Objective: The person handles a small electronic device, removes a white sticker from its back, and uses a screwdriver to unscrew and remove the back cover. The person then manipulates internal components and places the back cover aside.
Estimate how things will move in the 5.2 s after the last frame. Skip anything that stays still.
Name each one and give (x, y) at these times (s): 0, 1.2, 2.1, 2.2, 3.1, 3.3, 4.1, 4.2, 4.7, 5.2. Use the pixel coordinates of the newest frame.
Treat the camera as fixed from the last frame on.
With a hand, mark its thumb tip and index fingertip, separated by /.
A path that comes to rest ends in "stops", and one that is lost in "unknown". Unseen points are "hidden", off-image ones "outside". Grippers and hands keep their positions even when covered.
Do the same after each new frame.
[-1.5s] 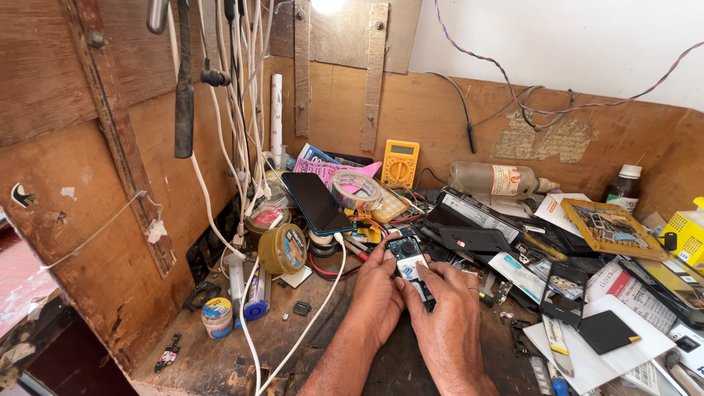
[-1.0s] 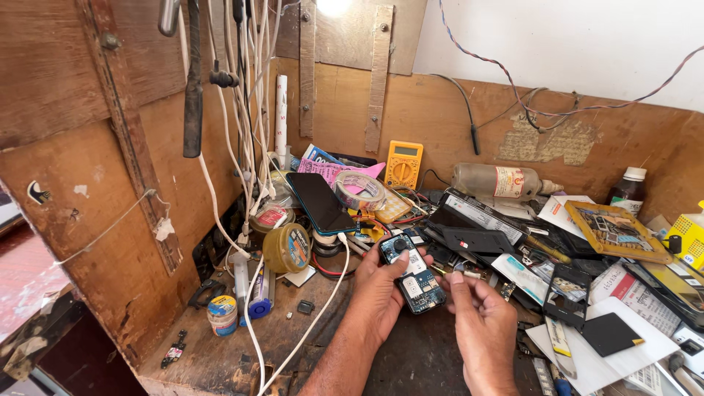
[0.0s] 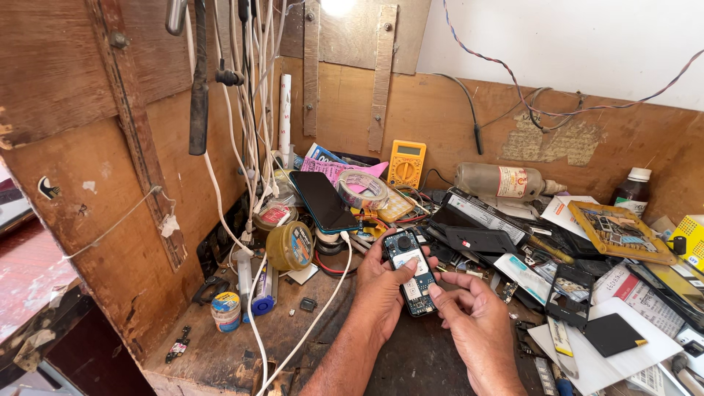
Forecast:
small keypad phone with exposed circuit board: (411, 273) (428, 285) (434, 294) (433, 295) (430, 284) (430, 285) (428, 286) (431, 284) stops
left hand: (415, 260)/(397, 228) (432, 272)/(424, 235) (436, 282)/(436, 244) (437, 281)/(437, 246) (429, 272)/(421, 240) (436, 270)/(424, 240) (435, 270)/(434, 244) (434, 270)/(436, 250) (434, 280)/(437, 260) (438, 284)/(440, 256)
right hand: (432, 288)/(438, 279) (459, 271)/(453, 268) (462, 258)/(447, 262) (459, 258)/(448, 261) (445, 283)/(441, 283) (440, 284)/(438, 292) (437, 278)/(440, 294) (442, 275)/(440, 288) (455, 272)/(453, 272) (449, 253)/(456, 254)

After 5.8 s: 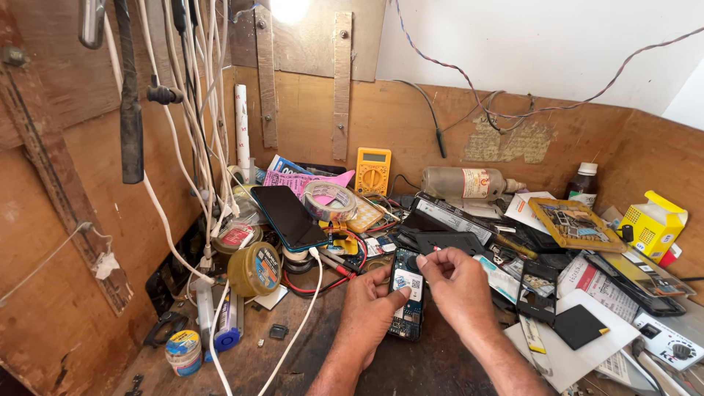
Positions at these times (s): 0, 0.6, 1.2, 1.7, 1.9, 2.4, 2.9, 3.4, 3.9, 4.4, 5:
small keypad phone with exposed circuit board: (407, 294) (405, 291) (401, 291) (397, 286) (397, 286) (398, 286) (393, 281) (384, 280) (394, 277) stops
black inner phone housing frame: (538, 291) (538, 291) (538, 291) (538, 291) (538, 291) (542, 276) (461, 259) (403, 276) (392, 279) stops
black phone back cover with small sticker: (451, 242) (451, 242) (451, 242) (451, 242) (451, 242) (451, 242) (449, 249) (458, 254) stops
left hand: (409, 291)/(409, 266) (407, 288)/(411, 271) (403, 286)/(403, 268) (393, 272)/(396, 265) (381, 260)/(395, 265) (379, 258)/(398, 263) (365, 253)/(387, 255) (358, 251)/(382, 254) (359, 249)/(385, 253) (382, 264)/(387, 255) (361, 253)/(382, 253)
right hand: (422, 261)/(426, 268) (469, 230)/(472, 240) (509, 246)/(507, 251) (535, 289)/(565, 285) (507, 306)/(570, 292) (536, 297)/(585, 281) (484, 285)/(475, 278) (398, 309)/(432, 279) (390, 310)/(423, 280) (395, 306)/(423, 286) (404, 300)/(419, 290)

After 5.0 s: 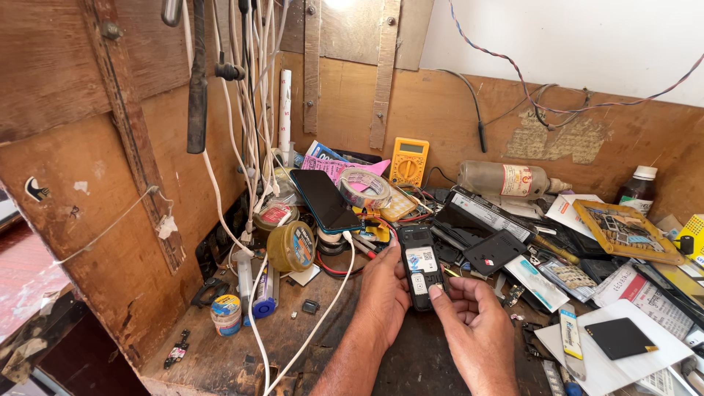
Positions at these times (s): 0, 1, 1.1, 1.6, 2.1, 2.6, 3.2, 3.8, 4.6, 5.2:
small keypad phone with exposed circuit board: (421, 266) (437, 278) (440, 283) (437, 292) (436, 293) (434, 293) (438, 279) (454, 256) (454, 266) (450, 281)
black inner phone housing frame: (421, 266) (437, 277) (440, 281) (437, 289) (435, 290) (433, 290) (436, 277) (451, 254) (452, 265) (448, 279)
left hand: (393, 242)/(414, 243) (428, 259)/(436, 245) (433, 262)/(441, 245) (434, 248)/(436, 245) (435, 251)/(437, 243) (431, 251)/(432, 243) (424, 244)/(434, 242) (433, 261)/(440, 248) (440, 279)/(441, 255) (430, 267)/(434, 258)
right hand: (433, 292)/(448, 283) (465, 256)/(459, 258) (459, 247)/(452, 252) (449, 253)/(447, 258) (448, 254)/(447, 256) (440, 256)/(445, 253) (451, 245)/(454, 240) (485, 242)/(488, 243) (482, 257)/(483, 251) (457, 265)/(457, 265)

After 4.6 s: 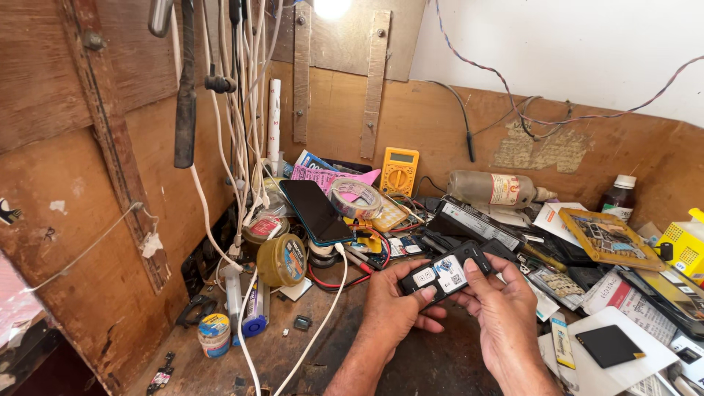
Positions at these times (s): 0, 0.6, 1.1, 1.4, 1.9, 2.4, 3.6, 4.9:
small keypad phone with exposed circuit board: (445, 276) (443, 291) (436, 281) (429, 288) (423, 281) (423, 283) (422, 282) (394, 280)
black inner phone housing frame: (445, 276) (443, 291) (436, 281) (429, 288) (423, 281) (423, 283) (422, 282) (394, 280)
left hand: (433, 290)/(433, 264) (422, 277)/(426, 268) (408, 263)/(414, 267) (407, 257)/(431, 273) (408, 268)/(421, 247) (407, 268)/(419, 247) (403, 269)/(417, 249) (391, 251)/(393, 247)
right hand: (473, 266)/(474, 260) (449, 275)/(449, 275) (463, 269)/(472, 257) (456, 267)/(459, 248) (436, 272)/(435, 266) (430, 273)/(430, 267) (442, 279)/(443, 272) (424, 298)/(421, 307)

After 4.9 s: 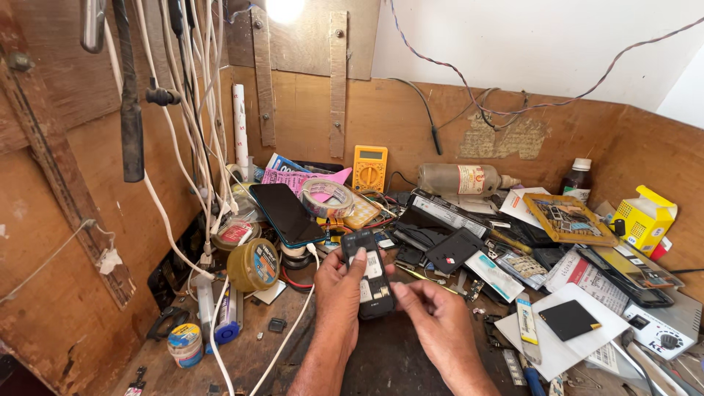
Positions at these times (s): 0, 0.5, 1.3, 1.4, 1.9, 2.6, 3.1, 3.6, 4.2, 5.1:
small keypad phone with exposed circuit board: (368, 275) (378, 292) (382, 294) (382, 294) (392, 303) (397, 311) (398, 313) (399, 313) (396, 311) (375, 307)
black inner phone housing frame: (368, 275) (378, 292) (382, 294) (382, 294) (392, 303) (397, 311) (398, 313) (399, 313) (396, 311) (375, 307)
yellow-green screwdriver: (427, 280) (427, 280) (427, 280) (427, 280) (427, 280) hidden hidden hidden (437, 283) (433, 264)
left hand: (363, 247)/(367, 244) (373, 258)/(369, 247) (377, 260)/(374, 248) (377, 261)/(373, 247) (395, 266)/(401, 262) (406, 275)/(413, 265) (408, 277)/(414, 265) (410, 278)/(416, 271) (408, 280)/(410, 275) (391, 284)/(393, 266)
right hand: (399, 290)/(398, 299) (476, 248)/(478, 245) (460, 256)/(465, 252) (460, 257)/(465, 254) (457, 237)/(460, 238) (400, 253)/(399, 255) (401, 258)/(403, 261) (411, 256)/(403, 251) (456, 296)/(460, 287) (464, 274)/(465, 268)

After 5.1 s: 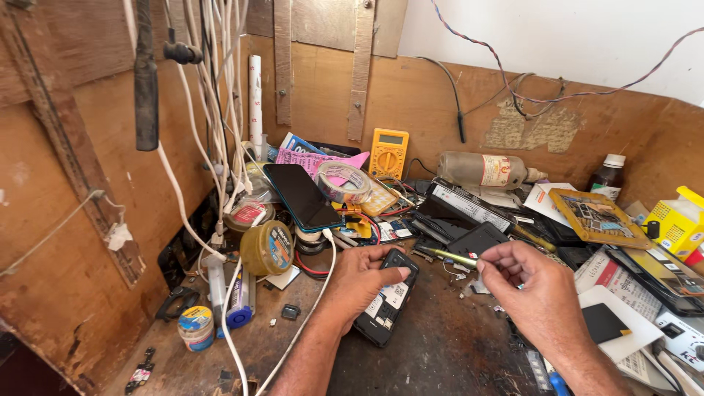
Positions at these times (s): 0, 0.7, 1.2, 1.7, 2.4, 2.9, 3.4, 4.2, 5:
small keypad phone with exposed circuit board: (387, 297) (385, 283) (383, 284) (385, 282) (383, 287) stops
black inner phone housing frame: (387, 297) (385, 283) (383, 284) (385, 282) (383, 287) stops
yellow-green screwdriver: (453, 257) (448, 216) (443, 230) (446, 230) (441, 236) (440, 236) (435, 236) (412, 238) (445, 230)
right hand: (483, 269)/(484, 263) (476, 207)/(479, 204) (448, 224)/(465, 208) (449, 226)/(470, 209) (446, 229)/(461, 210) (445, 230)/(462, 211) (438, 232)/(455, 215) (421, 234)/(443, 238) (450, 224)/(453, 219)

